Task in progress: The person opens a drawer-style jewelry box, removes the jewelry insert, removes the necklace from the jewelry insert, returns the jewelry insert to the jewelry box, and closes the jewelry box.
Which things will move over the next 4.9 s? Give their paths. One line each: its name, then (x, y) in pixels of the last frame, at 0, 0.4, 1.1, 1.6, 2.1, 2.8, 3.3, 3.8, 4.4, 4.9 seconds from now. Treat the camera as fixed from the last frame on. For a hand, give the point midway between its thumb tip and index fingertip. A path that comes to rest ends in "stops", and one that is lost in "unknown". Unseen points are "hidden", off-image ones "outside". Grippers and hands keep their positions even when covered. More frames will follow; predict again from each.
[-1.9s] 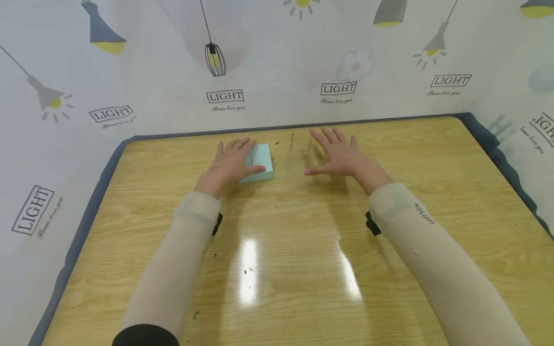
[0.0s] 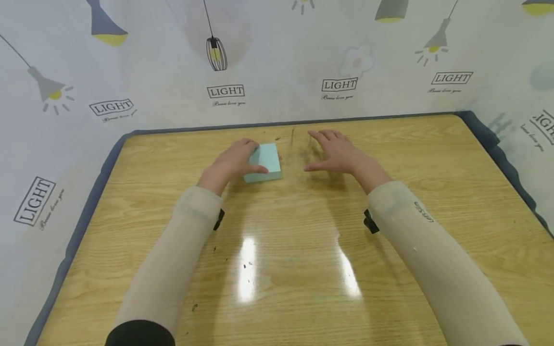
light blue jewelry box sleeve: (262, 162) (264, 163) (268, 165) (271, 167) (273, 169) hidden hidden hidden (275, 171) (275, 171)
left hand: (265, 159) (265, 161) (268, 164) (272, 166) (274, 167) unknown

